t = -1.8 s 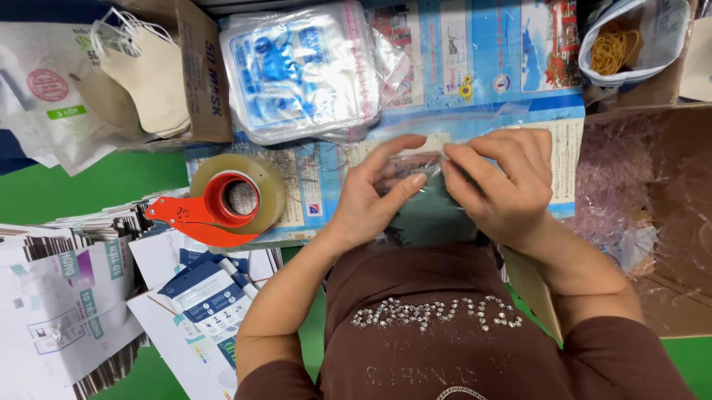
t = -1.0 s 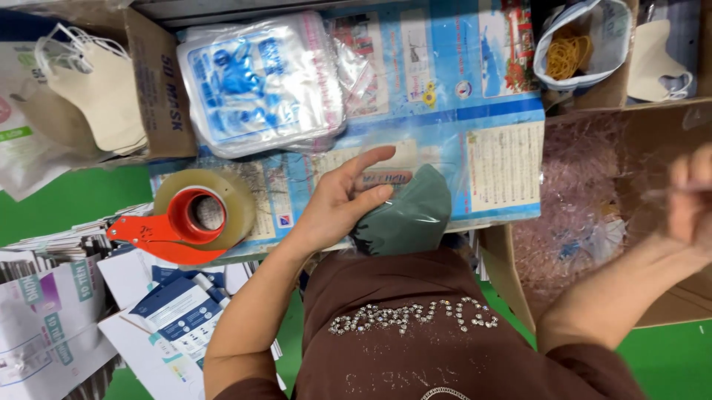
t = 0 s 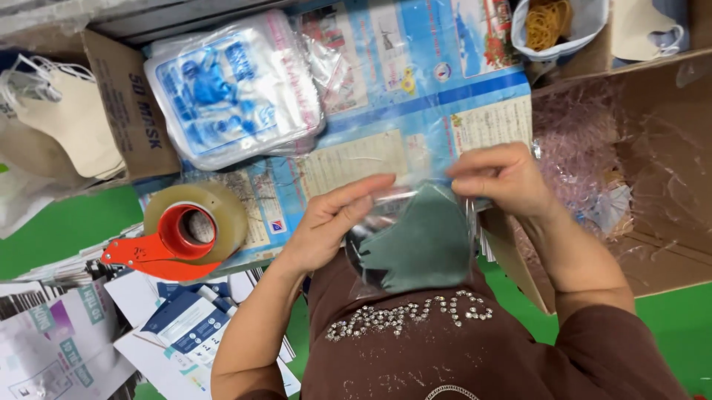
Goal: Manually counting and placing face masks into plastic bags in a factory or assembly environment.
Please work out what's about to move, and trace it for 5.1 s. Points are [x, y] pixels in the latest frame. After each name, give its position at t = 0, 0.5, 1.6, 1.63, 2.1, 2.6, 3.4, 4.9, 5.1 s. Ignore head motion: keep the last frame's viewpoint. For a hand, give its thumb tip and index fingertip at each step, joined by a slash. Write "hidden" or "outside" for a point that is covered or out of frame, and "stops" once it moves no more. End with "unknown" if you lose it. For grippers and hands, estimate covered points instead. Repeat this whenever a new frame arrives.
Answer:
clear bag of green masks: [414, 239] [417, 216] outside outside outside outside hidden hidden hidden
stack of green face masks: hidden hidden outside outside outside outside [373, 152] [394, 198] [389, 195]
left hand: [369, 202]/[387, 180] [363, 205]/[362, 197] [413, 136]/[417, 125] [413, 136]/[417, 125] [415, 134]/[419, 123] [417, 138]/[420, 131] [359, 172]/[344, 138] [385, 202]/[381, 159] [384, 201]/[388, 176]
right hand: [460, 188]/[453, 176] [464, 164]/[465, 153] [430, 120]/[432, 104] [429, 120]/[432, 105] [430, 85]/[449, 47] outside [398, 185]/[391, 91] [396, 170]/[394, 139] [395, 175]/[393, 142]

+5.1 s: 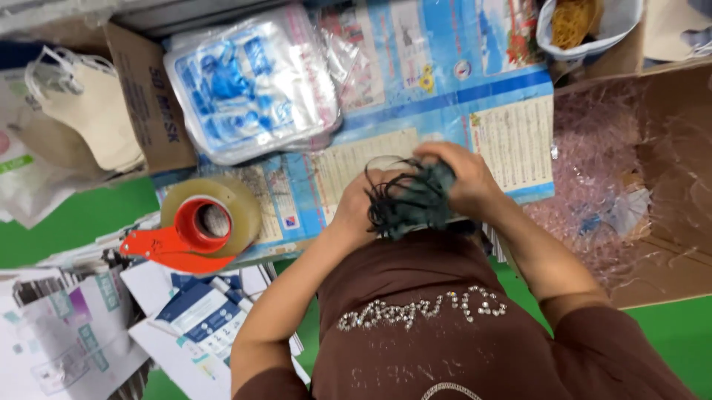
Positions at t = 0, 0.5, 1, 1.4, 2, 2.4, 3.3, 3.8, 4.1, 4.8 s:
stack of green face masks: [412, 198] [426, 225] [389, 62] [325, 58] [376, 149] [378, 200] [393, 225] [407, 214] [414, 205] [424, 244]
clear plastic bag: hidden hidden [234, 92] [231, 97] [322, 182] [384, 192] [394, 206] [402, 195] [412, 191] [424, 232]
left hand: [407, 204]/[412, 178] [415, 213]/[436, 194] [298, 111]/[288, 91] [264, 70]/[261, 67] [340, 181]/[325, 154] [403, 231]/[396, 176] [398, 195]/[392, 151] [389, 188]/[381, 140] [391, 181]/[401, 149] [394, 199]/[411, 173]
right hand: [419, 177]/[418, 143] [420, 191]/[411, 151] [385, 93]/[382, 74] [327, 94]/[334, 57] [375, 170]/[375, 138] [400, 205]/[392, 169] [399, 158]/[398, 140] [541, 85]/[541, 92] [569, 206]/[575, 200] [465, 191]/[460, 176]

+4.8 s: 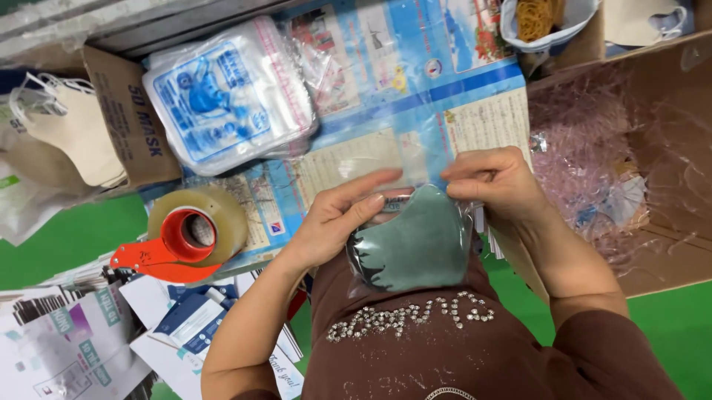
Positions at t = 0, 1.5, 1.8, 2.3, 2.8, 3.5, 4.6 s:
stack of green face masks: [412, 242] hidden outside hidden hidden hidden hidden
clear plastic bag: [412, 231] hidden outside hidden hidden hidden hidden
stack of green face masks: hidden outside outside outside outside [374, 114] [487, 198]
left hand: [379, 200]/[395, 175] [411, 157]/[415, 149] [415, 162]/[418, 153] [423, 159]/[426, 150] [424, 160]/[426, 151] [354, 144]/[338, 101] [276, 162]/[367, 185]
right hand: [452, 190]/[446, 176] outside outside outside outside [412, 136]/[404, 90] [424, 193]/[434, 157]

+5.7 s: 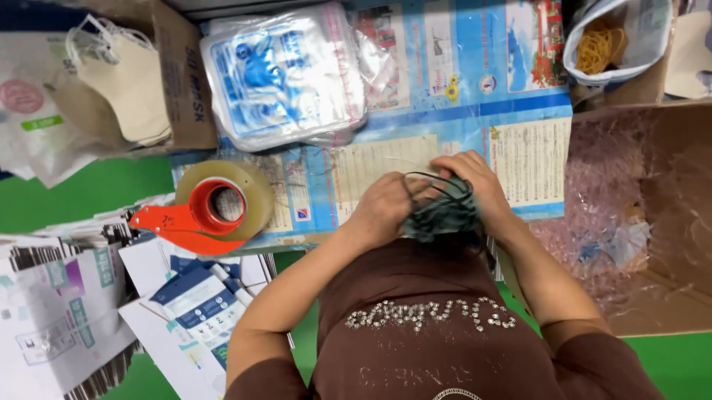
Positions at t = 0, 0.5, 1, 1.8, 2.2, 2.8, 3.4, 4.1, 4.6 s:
stack of green face masks: [443, 211] [419, 221] [351, 47] [385, 153] [385, 208] [392, 193] [412, 249] [414, 218] [480, 249]
clear plastic bag: hidden [280, 76] [275, 85] [343, 171] [404, 192] [410, 167] [418, 217] [412, 197] [468, 229]
left hand: [417, 206]/[428, 188] [408, 214]/[431, 200] [309, 72]/[302, 66] [337, 160]/[287, 94] [427, 233]/[433, 179] [395, 170]/[380, 170] [416, 197]/[410, 142] [395, 185]/[399, 144] [430, 196]/[442, 168]
right hand: [441, 190]/[437, 165] [429, 196]/[416, 157] [354, 79]/[357, 66] [393, 179]/[392, 150] [418, 210]/[403, 187] [481, 140]/[486, 122] [423, 159]/[421, 141] unknown

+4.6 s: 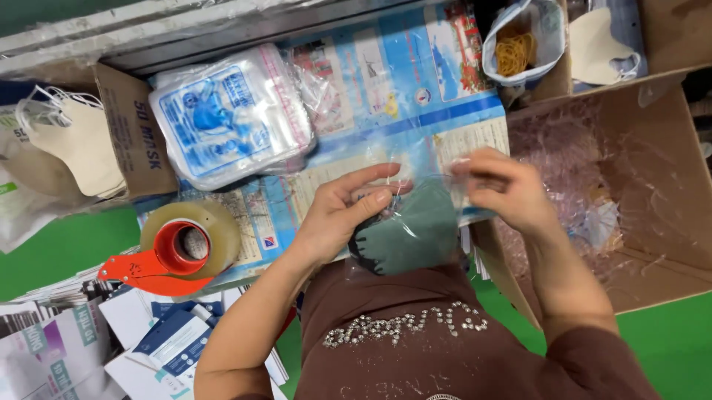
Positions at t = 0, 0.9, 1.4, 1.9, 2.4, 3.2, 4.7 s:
stack of green face masks: [409, 229] [413, 224] outside outside outside outside hidden
clear plastic bag: [407, 216] [413, 218] outside outside outside outside hidden
stack of green face masks: hidden hidden hidden outside outside outside [387, 193]
left hand: [386, 196]/[396, 169] [364, 230]/[367, 222] [345, 113]/[353, 99] [406, 153]/[409, 144] [401, 151]/[404, 144] [384, 160]/[364, 124] [377, 205]/[373, 166]
right hand: [474, 196]/[469, 180] [456, 179]/[458, 147] [440, 139]/[434, 130] outside outside outside [388, 187]/[385, 145]

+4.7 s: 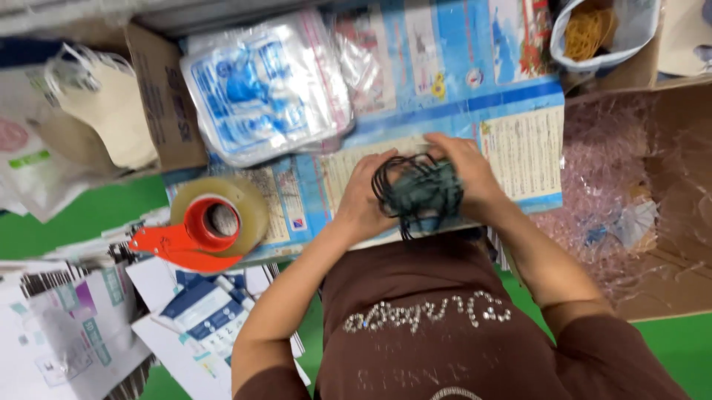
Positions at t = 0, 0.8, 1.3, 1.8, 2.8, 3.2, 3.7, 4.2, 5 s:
stack of green face masks: [423, 189] [418, 187] [389, 63] [362, 80] [382, 88] [376, 93] [409, 197] [386, 179] [399, 216]
clear plastic bag: hidden hidden [251, 91] [231, 96] [251, 99] [335, 136] [399, 196] [403, 180] [400, 194]
left hand: [411, 200]/[412, 160] [402, 194]/[409, 173] [301, 104]/[288, 87] [284, 108]/[281, 102] [306, 110]/[302, 105] [334, 159]/[331, 146] [400, 220]/[400, 184] [394, 193]/[397, 169] [384, 184]/[378, 136]
right hand: [424, 181]/[425, 137] [419, 185]/[421, 146] [372, 106]/[370, 89] [355, 121]/[355, 90] [373, 121]/[376, 88] [364, 136]/[365, 121] [404, 213]/[388, 177] [410, 188]/[404, 178] [409, 164]/[408, 149]

